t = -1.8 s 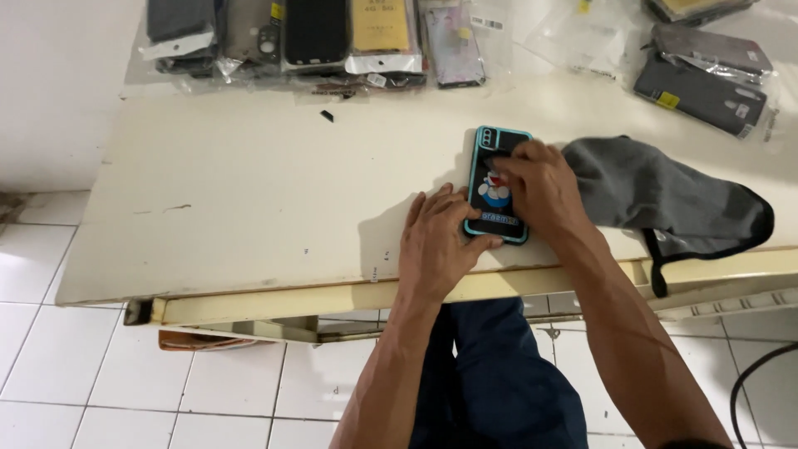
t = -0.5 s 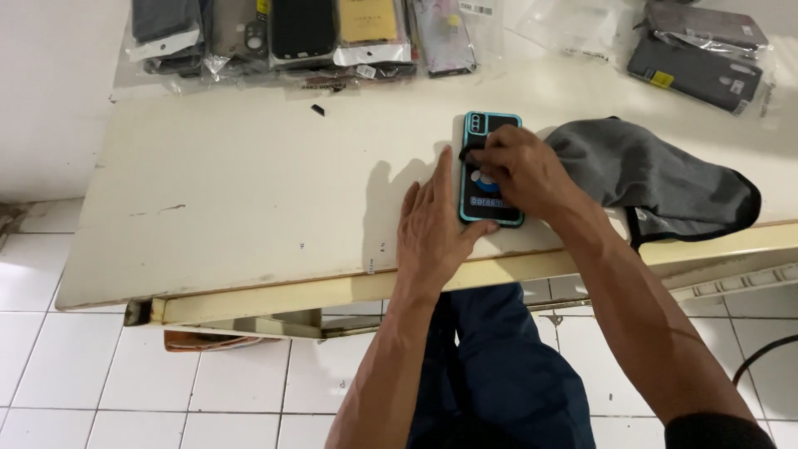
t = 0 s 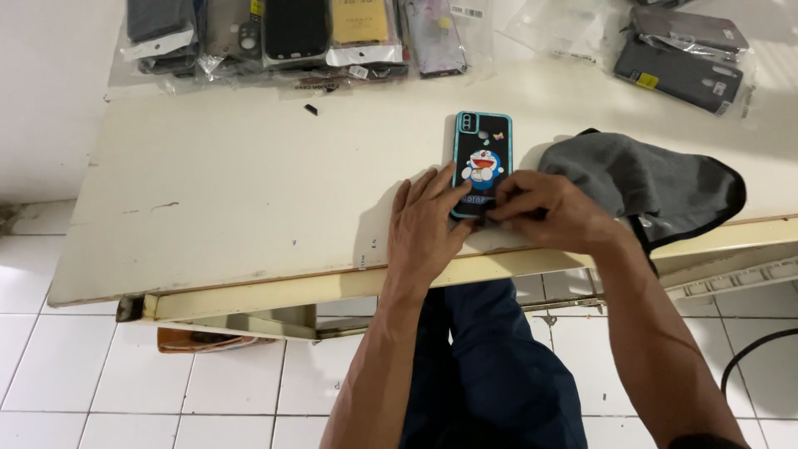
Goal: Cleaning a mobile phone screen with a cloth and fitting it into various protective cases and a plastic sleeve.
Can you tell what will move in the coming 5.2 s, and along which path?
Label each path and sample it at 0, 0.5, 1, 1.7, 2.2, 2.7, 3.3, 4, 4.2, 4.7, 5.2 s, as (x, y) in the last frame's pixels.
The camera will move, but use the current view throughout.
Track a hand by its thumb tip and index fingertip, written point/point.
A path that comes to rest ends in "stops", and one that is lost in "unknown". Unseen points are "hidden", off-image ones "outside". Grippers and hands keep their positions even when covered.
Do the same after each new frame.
black and teal Doraemon phone case: (481, 166) (484, 166) (484, 166) (484, 163) (485, 164) (486, 166) (502, 133) (522, 132) (503, 105) (482, 61) (488, 56)
grey cloth with black trim: (638, 185) (672, 172) (664, 174) (662, 170) (667, 166) stops
left hand: (479, 224)/(470, 185) (488, 222)/(471, 186) (491, 222)/(471, 185) (489, 219)/(471, 185) (489, 220)/(472, 186) (496, 221)/(476, 183) (496, 216)/(453, 157) (509, 136)/(517, 110) (492, 116)/(477, 101) (468, 78)/(456, 77) (461, 103)/(462, 98)
right hand: (503, 226)/(496, 224) (525, 176)/(520, 174) (492, 191)/(488, 183) (500, 108)/(496, 103) (505, 96)/(504, 90) (484, 146)/(491, 118) (506, 96)/(493, 74) (561, 88)/(564, 54) (547, 43)/(508, 27) (479, 89)/(482, 75) (482, 91)/(498, 84)

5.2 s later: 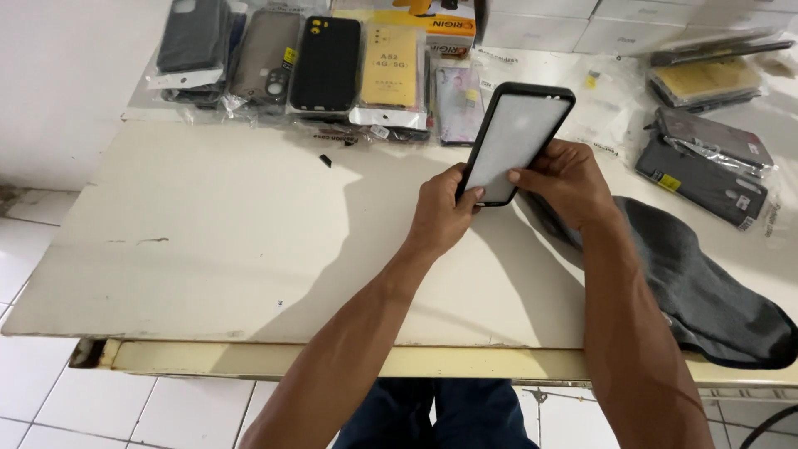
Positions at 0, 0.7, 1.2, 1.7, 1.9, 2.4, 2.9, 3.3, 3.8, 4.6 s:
black and teal Doraemon phone case: (515, 143) (517, 148) (511, 139) (515, 147) (523, 153) (486, 144) (475, 183) (489, 130) (510, 163) (494, 147)
left hand: (481, 184)/(483, 178) (479, 184)/(479, 175) (483, 176)/(488, 182) (484, 182)/(487, 190) (492, 191)/(491, 195) (445, 145)/(424, 120) (445, 140)/(442, 115) (460, 147)/(460, 133) (477, 167)/(477, 144) (450, 144)/(448, 147)
right hand: (504, 175)/(521, 171) (504, 177)/(526, 178) (501, 171)/(513, 156) (520, 147)/(526, 139) (561, 127)/(564, 109) (536, 158)/(548, 133) (523, 190)/(504, 158) (502, 176)/(501, 155) (528, 145)/(558, 100) (545, 136)/(559, 127)

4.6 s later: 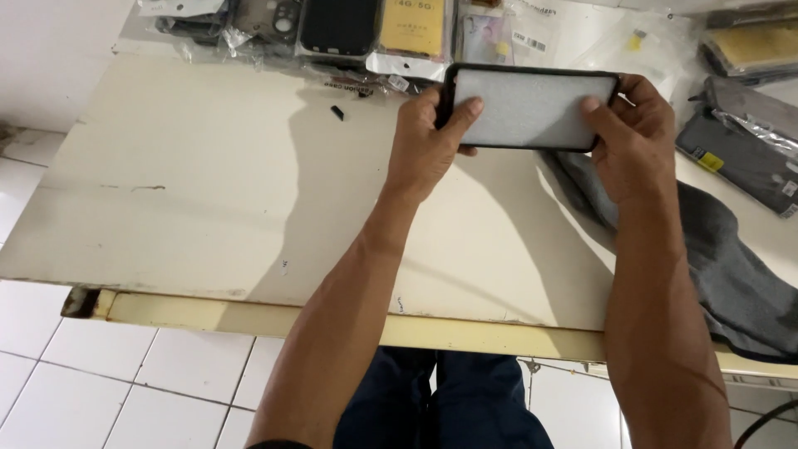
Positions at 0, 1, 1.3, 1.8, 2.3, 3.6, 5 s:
black and teal Doraemon phone case: (530, 109) (536, 84) (536, 86) (535, 89) (528, 85) (532, 100) (527, 94)
left hand: (482, 101)/(478, 105) (502, 116)/(499, 115) (501, 114)/(497, 106) (497, 113)/(494, 100) (483, 119)/(482, 93) (489, 131)/(490, 110) (487, 126)/(484, 107)
right hand: (588, 99)/(605, 90) (535, 107)/(533, 111) (528, 118)/(536, 112) (522, 125)/(534, 122) (532, 123)/(541, 104) (531, 129)/(543, 122) (529, 135)/(537, 123)

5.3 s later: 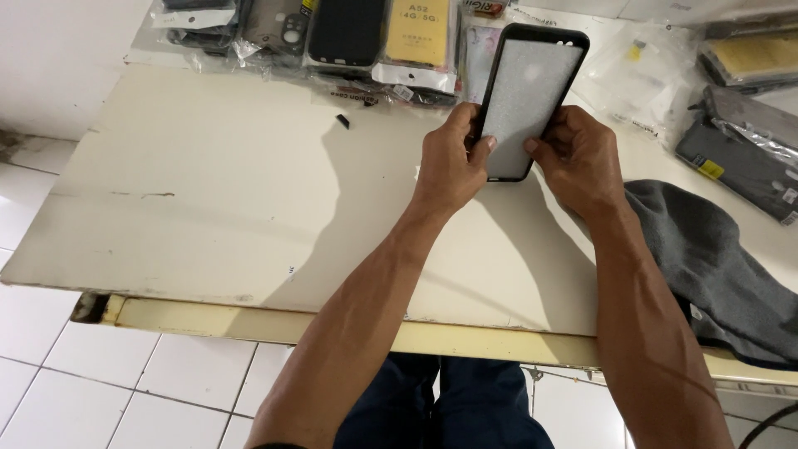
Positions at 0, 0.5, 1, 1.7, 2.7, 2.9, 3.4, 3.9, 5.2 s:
black and teal Doraemon phone case: (526, 101) (520, 108) (514, 102) (511, 99) (512, 96) (515, 97) (512, 98) (517, 92) (512, 61)
left hand: (491, 135)/(487, 117) (485, 136)/(481, 117) (482, 133)/(479, 114) (488, 132)/(481, 116) (487, 130)/(478, 113) (489, 131)/(480, 113) (487, 131)/(480, 115) (492, 123)/(485, 111) (480, 115)/(477, 100)
right hand: (530, 140)/(538, 129) (522, 147)/(531, 133) (523, 144)/(528, 126) (533, 133)/(527, 113) (534, 131)/(533, 110) (534, 131)/(533, 109) (531, 130)/(533, 111) (530, 129)/(529, 112) (495, 144)/(523, 102)

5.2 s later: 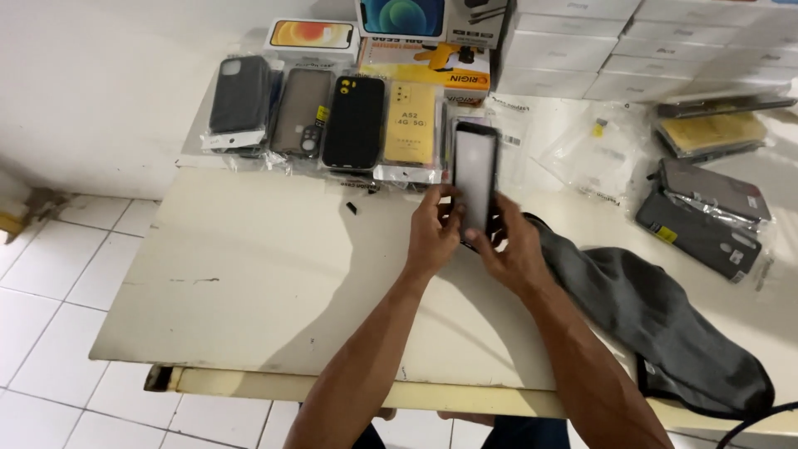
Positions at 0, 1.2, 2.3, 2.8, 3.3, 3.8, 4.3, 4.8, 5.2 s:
black and teal Doraemon phone case: (475, 181) (534, 263) (524, 262) stops
clear plastic sleeve with barcode: (510, 143) (510, 143) (534, 161) (493, 160) (480, 147) (505, 148) (448, 147) (461, 150) (466, 157)
left hand: (459, 205)/(456, 193) (472, 195)/(476, 169) (504, 185)/(510, 179) (461, 155)/(526, 170) (450, 158)/(490, 142) (494, 170)/(515, 142) (453, 152)/(468, 141) (477, 164)/(491, 152) (467, 153)/(494, 143)
right hand: (471, 232)/(492, 198) (566, 247)/(550, 244) (518, 200)/(519, 196) (524, 195)/(507, 201) (496, 218)/(477, 198) (503, 219)/(502, 203) (462, 244)/(461, 218) (513, 218)/(508, 191) (502, 220)/(513, 193)

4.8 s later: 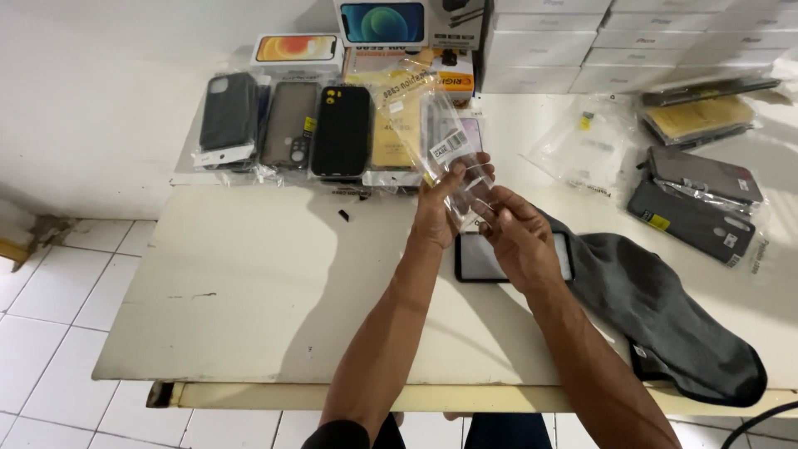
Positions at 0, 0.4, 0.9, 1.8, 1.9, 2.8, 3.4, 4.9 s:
black and teal Doraemon phone case: (514, 257) (514, 257) (514, 257) (503, 251) (509, 241) (473, 211) (479, 200) (481, 183)
clear plastic sleeve with barcode: (443, 150) (448, 156) (463, 160) (363, 143) (358, 140) (387, 135) (401, 132) (480, 179)
left hand: (460, 163)/(474, 150) (449, 153)/(476, 141) (478, 174)/(471, 139) (359, 147)/(388, 131) (357, 148)/(384, 129) (420, 156)/(428, 129) (443, 160)/(448, 132) (498, 206)/(511, 213)
right hand: (500, 214)/(494, 187) (490, 216)/(499, 189) (488, 218)/(497, 195) (514, 287)/(501, 225) (516, 280)/(509, 215) (475, 251)/(492, 190) (471, 233)/(504, 183) (569, 189)/(523, 191)

